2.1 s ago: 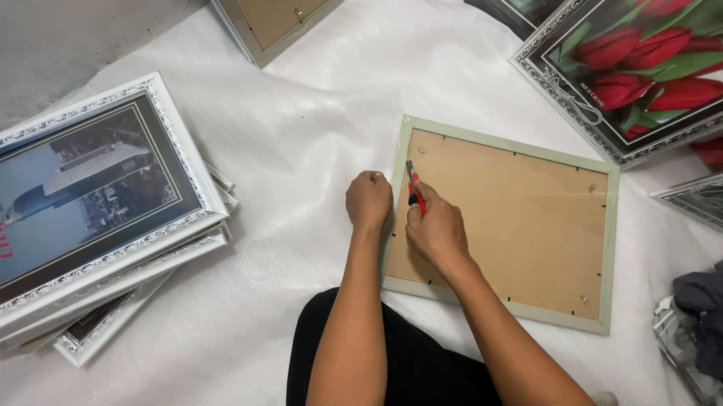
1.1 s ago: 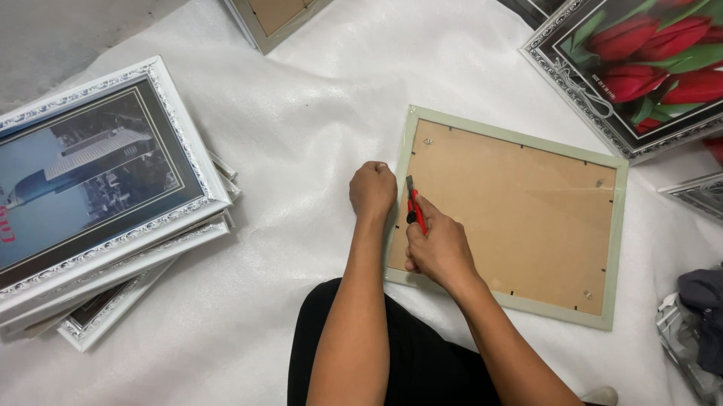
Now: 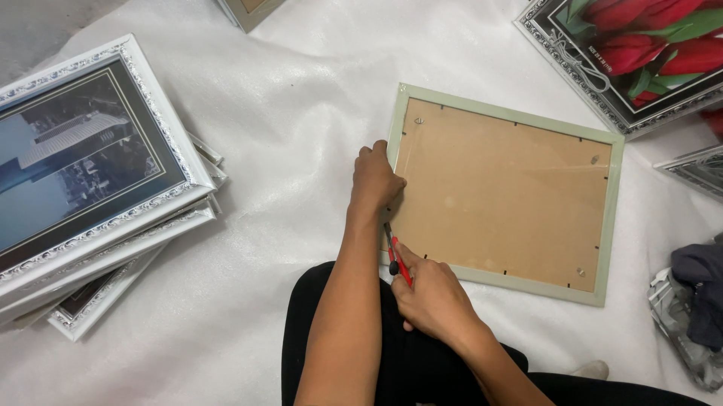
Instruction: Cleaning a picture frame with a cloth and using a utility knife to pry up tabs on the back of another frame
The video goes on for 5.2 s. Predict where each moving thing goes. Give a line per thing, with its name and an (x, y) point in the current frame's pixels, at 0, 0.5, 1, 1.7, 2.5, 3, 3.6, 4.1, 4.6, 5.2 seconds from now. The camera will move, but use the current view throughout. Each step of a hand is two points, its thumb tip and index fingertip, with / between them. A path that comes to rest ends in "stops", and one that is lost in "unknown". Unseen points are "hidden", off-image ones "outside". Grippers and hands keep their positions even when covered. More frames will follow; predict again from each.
red utility knife: (396, 255) (394, 280) (397, 279) (471, 282) (413, 250) (404, 247) (439, 257) (447, 260) (467, 267) (525, 281)
left hand: (396, 185)/(385, 148) (395, 187)/(385, 151) (391, 183)/(384, 149) (388, 239)/(369, 216) (382, 241)/(367, 204) (381, 241)/(366, 204) (382, 241)/(367, 205) (421, 278)/(406, 233) (427, 308)/(406, 243) (437, 311)/(410, 244)
right hand: (404, 282)/(398, 250) (403, 307)/(396, 275) (407, 306)/(396, 271) (491, 293)/(479, 266) (435, 261)/(426, 248) (424, 259)/(415, 246) (460, 270)/(453, 259) (469, 274)/(461, 266) (492, 279)/(480, 267) (555, 293)/(539, 280)

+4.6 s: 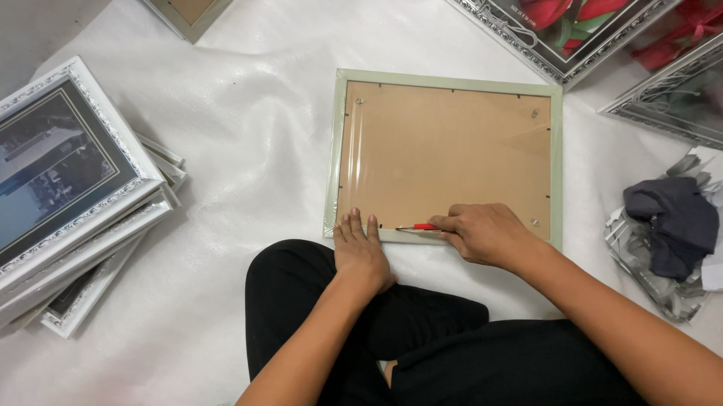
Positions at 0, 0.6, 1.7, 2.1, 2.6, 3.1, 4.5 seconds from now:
red utility knife: (424, 228) (480, 233) (498, 233) (537, 236) (569, 238) (595, 225) (666, 137)
left hand: (395, 273)/(369, 216) (403, 274)/(373, 216) (474, 292)/(436, 226) unknown
right hand: (445, 234)/(437, 226) (506, 239)/(494, 230) (522, 240)/(509, 232) (563, 243)/(548, 235) (598, 246)/(580, 237) (628, 238)/(610, 228) (672, 153)/(662, 150)

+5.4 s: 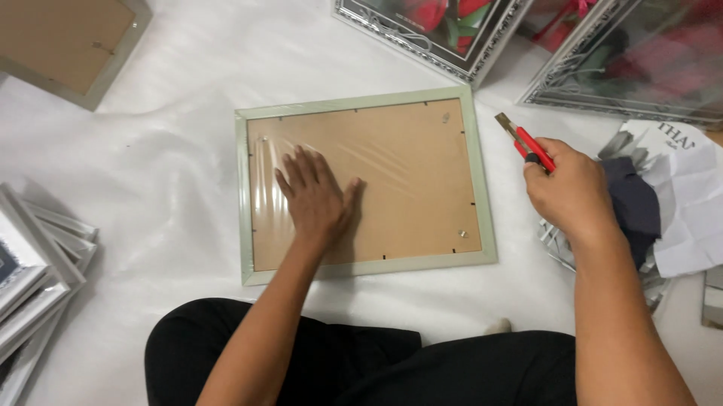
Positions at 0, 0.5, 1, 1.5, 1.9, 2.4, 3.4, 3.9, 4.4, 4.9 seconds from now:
pale green picture frame with brown backing: (364, 184) (364, 184) (364, 184) (364, 184) (364, 184) (364, 184) (372, 171) (362, 176) stops
red utility knife: (526, 143) (508, 141) (517, 143) (512, 141) (513, 138) (516, 139) (495, 147) (396, 99) (388, 80) (415, 78)
left hand: (366, 186)/(324, 151) (328, 154)/(289, 125) (299, 230)/(271, 160) (291, 230)/(248, 166) (395, 276)/(380, 208) (390, 271)/(397, 219) (414, 289)/(383, 255) (381, 262)/(391, 265) (376, 256)/(377, 267) (367, 259)/(362, 263)
right hand: (532, 169)/(531, 148) (516, 165)/(521, 145) (524, 168)/(530, 148) (513, 163)/(522, 135) (516, 156)/(529, 133) (497, 177)/(513, 170) (484, 178)/(500, 177) (410, 118)/(418, 107) (400, 101)/(412, 101) (426, 101)/(437, 100)

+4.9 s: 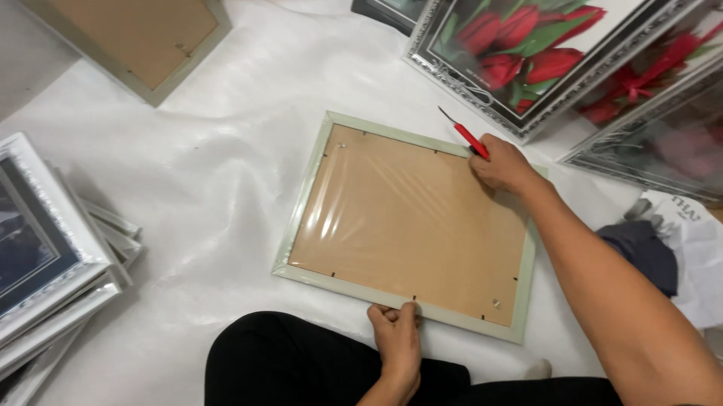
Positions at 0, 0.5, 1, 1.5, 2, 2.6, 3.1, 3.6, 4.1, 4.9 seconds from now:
pale green picture frame with brown backing: (415, 222) (409, 214) (404, 223) (411, 214) (406, 209) (405, 194) stops
red utility knife: (468, 136) (495, 135) (514, 175) (512, 174) (485, 153) (459, 109) (429, 87) (422, 85) (409, 84) (447, 112)
left hand: (413, 306)/(402, 308) (392, 295)/(362, 279) (345, 262)/(320, 237) (377, 247)/(329, 240) (359, 230)/(308, 212) (414, 172)/(385, 139) (425, 128)/(408, 86) (423, 134)/(402, 84) (409, 111)/(402, 92) (410, 118)/(402, 86)
right hand: (476, 159)/(484, 159) (492, 159)/(501, 162) (506, 196)/(510, 208) (503, 196)/(508, 204) (480, 177)/(491, 182) (455, 126)/(467, 124) (439, 107)/(431, 85) (433, 107)/(423, 86) (421, 97)/(412, 91) (459, 131)/(448, 121)

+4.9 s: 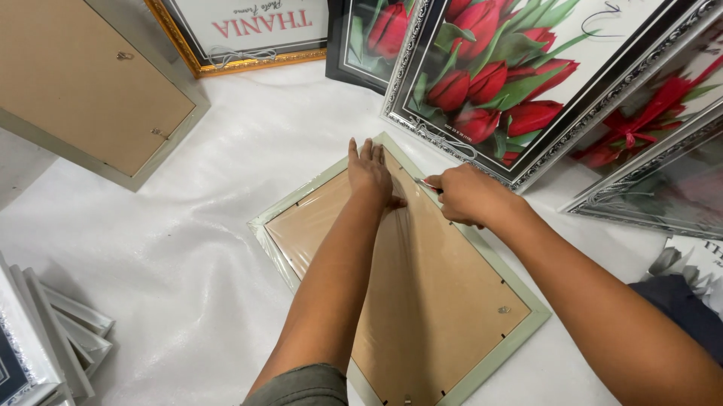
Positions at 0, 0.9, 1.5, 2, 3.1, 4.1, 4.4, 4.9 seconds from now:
red utility knife: (428, 185) (466, 217) (478, 231) (504, 258) (479, 236) (515, 277) (527, 288) (555, 316)
left hand: (394, 185)/(384, 153) (449, 247)/(434, 187) (449, 245)/(433, 187) (450, 246)/(435, 188) (464, 263)/(456, 206) stops
right hand: (441, 206)/(431, 193) (484, 239)/(467, 216) (502, 258)/(482, 233) (531, 285)/(507, 258) (498, 256)/(481, 235) (543, 301)/(524, 279) (557, 318)/(538, 292) (586, 350)/(562, 317)

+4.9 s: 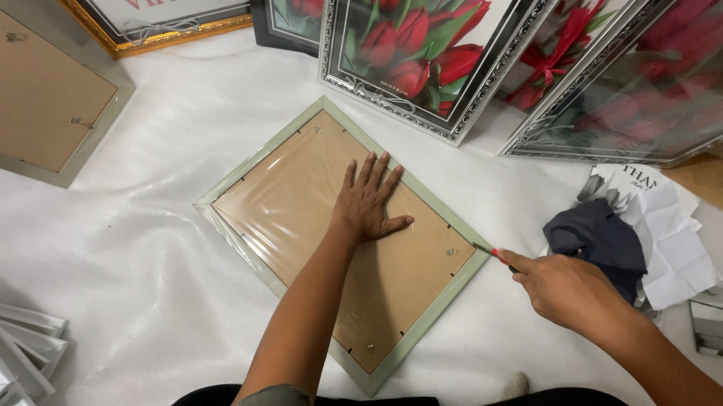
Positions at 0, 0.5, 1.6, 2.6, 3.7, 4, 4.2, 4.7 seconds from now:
pale green picture frame with brown backing: (342, 232) (348, 234) (341, 272) (325, 275) (325, 276) (331, 270) stops
red utility knife: (496, 254) (489, 265) (453, 200) (406, 242) (410, 239) (403, 247) (408, 250) (400, 254)
left hand: (412, 219)/(398, 165) (317, 168)/(278, 132) (263, 257)/(223, 258) (290, 221)/(234, 201) (242, 313)/(197, 232) (226, 353)/(218, 261) (218, 358)/(220, 263) (220, 355)/(222, 264)
right hand: (523, 279)/(502, 253) (484, 288)/(481, 286) (440, 229)/(441, 236) (399, 273)/(402, 279) (408, 266)/(405, 272) (402, 274)/(399, 280) (407, 277)/(406, 282) (401, 282)/(400, 286)

